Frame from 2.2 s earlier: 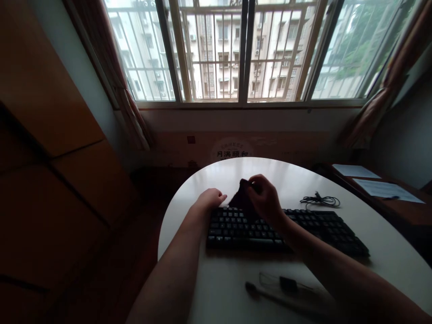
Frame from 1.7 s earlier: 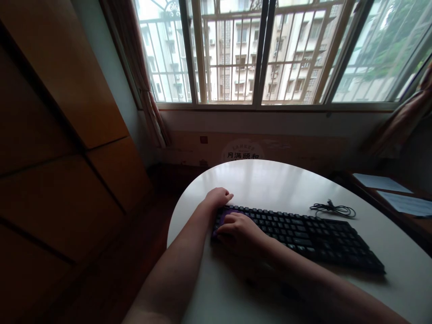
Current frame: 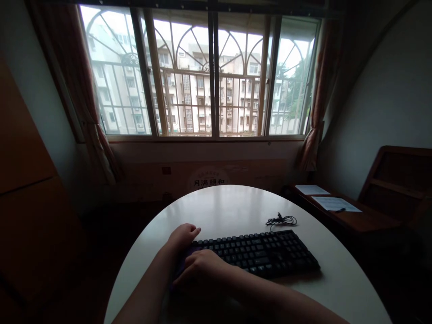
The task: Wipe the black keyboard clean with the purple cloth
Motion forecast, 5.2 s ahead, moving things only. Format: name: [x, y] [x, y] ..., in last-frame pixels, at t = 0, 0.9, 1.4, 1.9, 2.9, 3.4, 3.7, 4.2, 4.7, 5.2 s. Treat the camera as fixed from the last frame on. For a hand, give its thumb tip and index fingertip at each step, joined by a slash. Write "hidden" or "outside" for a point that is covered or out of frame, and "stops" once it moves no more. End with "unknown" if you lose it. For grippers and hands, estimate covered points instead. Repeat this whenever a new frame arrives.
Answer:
purple cloth: [185, 261] [188, 263] [192, 260] [196, 267] [193, 260] stops
left hand: [201, 228]/[195, 239] [204, 232]/[199, 241] [204, 232]/[199, 241] [204, 233]/[198, 242] [206, 231]/[199, 242] [209, 231]/[203, 241] stops
right hand: [183, 278]/[176, 285] [182, 292]/[174, 291] [195, 268]/[191, 276] [197, 289]/[193, 296] [197, 283]/[201, 288] [194, 278]/[196, 286] [196, 283]/[201, 288] [195, 285]/[195, 287] [192, 284]/[185, 282] [194, 284]/[185, 279]

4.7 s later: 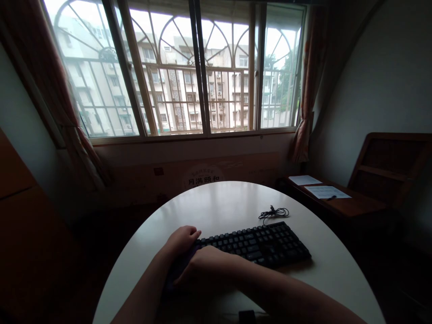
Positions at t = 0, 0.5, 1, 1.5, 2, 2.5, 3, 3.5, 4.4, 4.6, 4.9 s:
purple cloth: [182, 265] [182, 264] [182, 263] [181, 266] [182, 262] [182, 262] [185, 263] [187, 267] [193, 266] [192, 267] [189, 268]
right hand: [182, 289]/[175, 287] [185, 288]/[175, 284] [185, 287]/[177, 282] [184, 286]/[175, 283] [184, 288]/[177, 283] [185, 289]/[176, 284] [188, 287]/[176, 289] [193, 284]/[185, 288] [195, 286]/[195, 288] [194, 287]/[192, 290] [192, 287]/[192, 289]

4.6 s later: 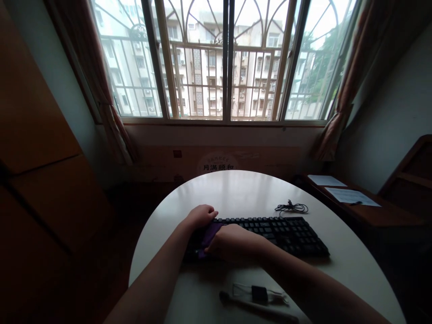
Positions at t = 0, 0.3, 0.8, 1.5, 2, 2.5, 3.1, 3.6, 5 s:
purple cloth: [209, 238] [206, 239] [206, 238] [213, 236] [220, 238] [243, 241] [230, 243] [218, 251] [231, 235]
left hand: [218, 213]/[213, 220] [218, 213]/[213, 220] [217, 212]/[213, 219] [218, 213]/[214, 220] [219, 214]/[214, 220] [219, 214]/[214, 221] [227, 218]/[220, 223] stops
right hand: [210, 254]/[208, 256] [209, 254]/[208, 256] [206, 254]/[207, 256] [220, 254]/[213, 256] [226, 254]/[225, 255] [252, 255]/[251, 257] [228, 277]/[226, 272] [221, 277]/[221, 280] [230, 255]/[235, 261]

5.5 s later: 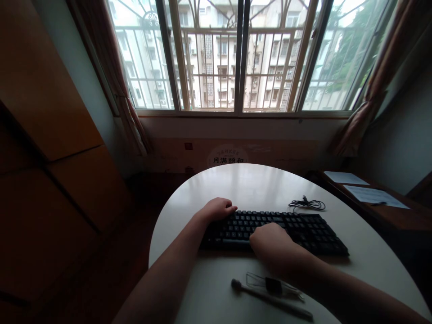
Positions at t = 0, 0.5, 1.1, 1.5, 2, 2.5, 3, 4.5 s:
purple cloth: [258, 231] [245, 234] [234, 238] [230, 236] [234, 236] [250, 241] [261, 246] [269, 224]
right hand: [263, 254]/[260, 255] [237, 266]/[230, 250] [230, 265]/[233, 269] [227, 259]/[224, 259] [236, 258]/[235, 263] [258, 246]/[246, 251] [267, 248]/[258, 251] [267, 240]/[267, 245]

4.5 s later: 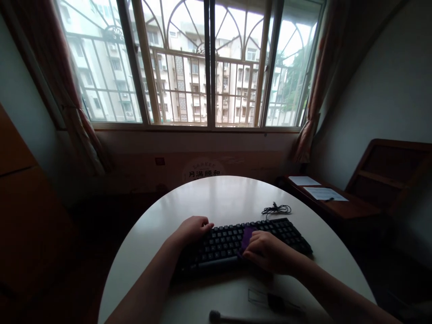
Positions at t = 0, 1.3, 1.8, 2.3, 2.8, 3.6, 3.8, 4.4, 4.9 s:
right hand: [246, 257]/[247, 263] [244, 263]/[242, 264] [244, 261]/[243, 266] [246, 262]/[239, 263] [250, 261]/[246, 262] [251, 262]/[251, 266] [258, 253]/[256, 255] [253, 256]/[253, 262] [261, 257]/[255, 258]

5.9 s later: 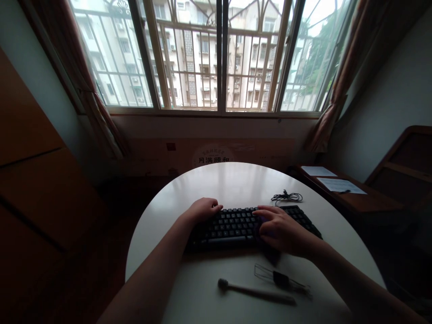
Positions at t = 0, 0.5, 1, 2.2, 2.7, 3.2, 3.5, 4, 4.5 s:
purple cloth: [262, 230] [260, 225] [260, 226] [265, 240] [264, 230] [261, 224] [259, 226] [264, 243] [264, 242]

